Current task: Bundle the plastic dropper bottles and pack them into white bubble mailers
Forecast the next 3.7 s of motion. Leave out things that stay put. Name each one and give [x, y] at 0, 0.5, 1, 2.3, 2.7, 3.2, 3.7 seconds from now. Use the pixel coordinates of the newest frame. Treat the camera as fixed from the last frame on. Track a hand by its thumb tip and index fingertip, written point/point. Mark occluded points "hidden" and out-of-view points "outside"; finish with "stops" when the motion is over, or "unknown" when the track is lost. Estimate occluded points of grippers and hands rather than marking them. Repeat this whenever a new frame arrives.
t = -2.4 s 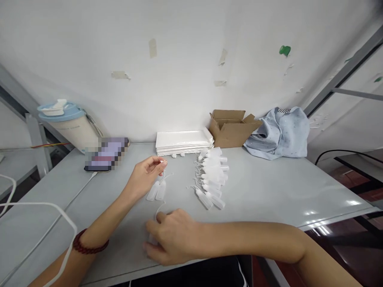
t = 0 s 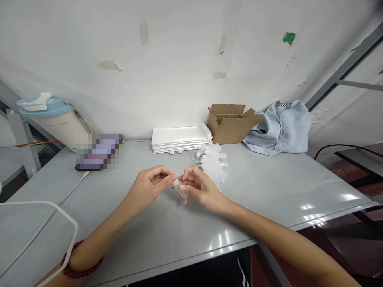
translucent plastic dropper bottle: [181, 190] [182, 190] [182, 183] [185, 176] [183, 180] [183, 182] [189, 182]
small white needle-tip cap: [176, 183] [175, 181] [177, 179] [178, 174] [176, 180] [177, 181] [181, 181]
left hand: [179, 175]/[177, 183] [178, 179]/[180, 171] [178, 179]/[168, 193] [180, 179]/[175, 197] [176, 176]/[169, 194] [181, 181]/[178, 197] [182, 180]/[181, 195]
right hand: [180, 187]/[186, 181] [181, 184]/[186, 181] [183, 189]/[181, 184] [189, 168]/[196, 183] [187, 171]/[195, 187] [184, 180]/[183, 186] [186, 174]/[190, 192]

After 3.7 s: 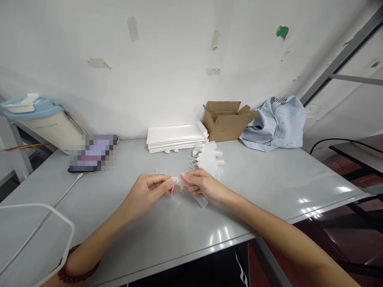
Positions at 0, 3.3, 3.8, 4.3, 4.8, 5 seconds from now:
translucent plastic dropper bottle: [183, 181] [190, 190] stops
translucent plastic dropper bottle: hidden [148, 193] [148, 193] [148, 193] [155, 192] [158, 190]
small white needle-tip cap: [175, 180] [185, 183] [185, 183] [185, 183] hidden hidden
small white needle-tip cap: [167, 151] [146, 149] [141, 148] [142, 152] stops
left hand: [177, 179]/[176, 194] [149, 152]/[150, 146] [143, 149]/[143, 144] [144, 154]/[145, 149] stops

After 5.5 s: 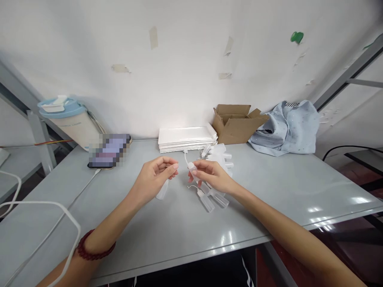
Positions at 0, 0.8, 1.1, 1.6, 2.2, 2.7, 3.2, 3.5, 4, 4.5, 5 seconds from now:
translucent plastic dropper bottle: [194, 171] [194, 176] [196, 177] [196, 178] [198, 179] [196, 180] [196, 181] [193, 175] [193, 174] [195, 176] [194, 178]
small white needle-tip cap: [177, 167] [185, 173] [187, 175] [189, 176] [191, 178] [191, 178] [190, 179] [186, 174] [187, 174] [189, 177] [189, 180]
left hand: [178, 165]/[179, 166] [187, 173]/[187, 176] [187, 176]/[189, 177] [189, 176]/[189, 182] [190, 180]/[194, 182] [190, 177]/[188, 189] [191, 176]/[189, 186] [187, 174]/[187, 180] [188, 172]/[186, 188] [190, 181]/[190, 184] [192, 183]/[186, 191]
right hand: [191, 172]/[186, 172] [195, 169]/[191, 173] [194, 169]/[192, 173] [190, 175]/[196, 175] [193, 167]/[201, 178] [193, 167]/[201, 177] [193, 168]/[197, 176] [194, 169]/[197, 177] [193, 172]/[190, 174] [195, 165]/[201, 178] [195, 168]/[197, 178]

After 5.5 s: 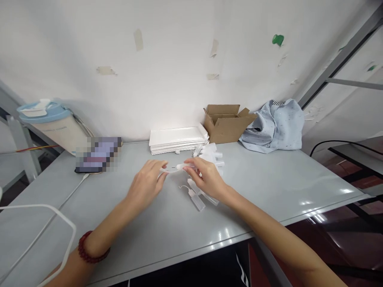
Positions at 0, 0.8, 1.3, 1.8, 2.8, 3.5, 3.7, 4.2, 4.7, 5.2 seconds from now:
translucent plastic dropper bottle: [185, 167] [188, 176] stops
translucent plastic dropper bottle: hidden [152, 191] [152, 191] [152, 191] [176, 171] stops
small white needle-tip cap: [179, 167] [183, 177] stops
small white needle-tip cap: [177, 151] [177, 154] [164, 162] [156, 161] [166, 169] [170, 171] stops
left hand: [167, 171]/[169, 165] [177, 157]/[181, 159] [164, 161]/[165, 163] [158, 160]/[158, 162] [167, 168]/[165, 169] [170, 170]/[170, 169] [170, 170]/[166, 171] [168, 168]/[167, 175] [171, 172]/[166, 186] [174, 175]/[172, 180]

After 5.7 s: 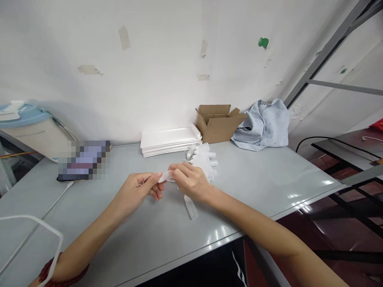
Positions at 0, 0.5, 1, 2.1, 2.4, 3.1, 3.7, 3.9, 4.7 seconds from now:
translucent plastic dropper bottle: [167, 175] [167, 173] [168, 174] [170, 177] [179, 169] [180, 166] [179, 167] [178, 170] [177, 173]
small white needle-tip cap: [161, 179] [161, 175] [161, 175] [164, 178] [174, 169] [175, 166] [174, 167] [173, 170] [172, 173]
left hand: [166, 174]/[165, 190] [164, 173]/[165, 186] [165, 179]/[164, 180] [167, 177]/[169, 180] [163, 176]/[163, 166] [159, 172]/[157, 162] [161, 176]/[162, 180] stops
right hand: [178, 171]/[173, 178] [177, 169]/[175, 176] [171, 174]/[174, 176] [167, 181]/[170, 175] [179, 172]/[177, 170] [181, 168]/[179, 167] [181, 170]/[177, 166] [180, 172]/[176, 169] [179, 174]/[176, 173]

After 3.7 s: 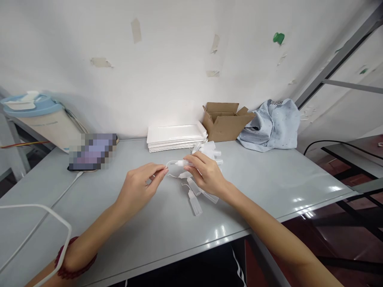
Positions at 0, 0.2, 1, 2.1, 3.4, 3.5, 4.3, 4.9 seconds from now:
translucent plastic dropper bottle: [185, 163] [184, 166] [183, 169] [179, 175] [181, 172] [181, 169] [176, 164] [168, 164]
small white needle-tip cap: [180, 163] [179, 166] [178, 169] [174, 175] [176, 172] [176, 169] [169, 165] [159, 165]
left hand: [167, 170]/[168, 175] [166, 172]/[169, 175] [166, 172]/[170, 176] [166, 179]/[170, 185] [171, 174]/[171, 182] [165, 164]/[169, 175] [163, 166]/[162, 175] [155, 171]/[153, 169]
right hand: [187, 166]/[183, 162] [186, 168]/[182, 165] [185, 170]/[181, 169] [180, 177]/[178, 176] [184, 172]/[177, 171] [184, 170]/[178, 167] [183, 171]/[180, 161] [186, 178]/[182, 176]

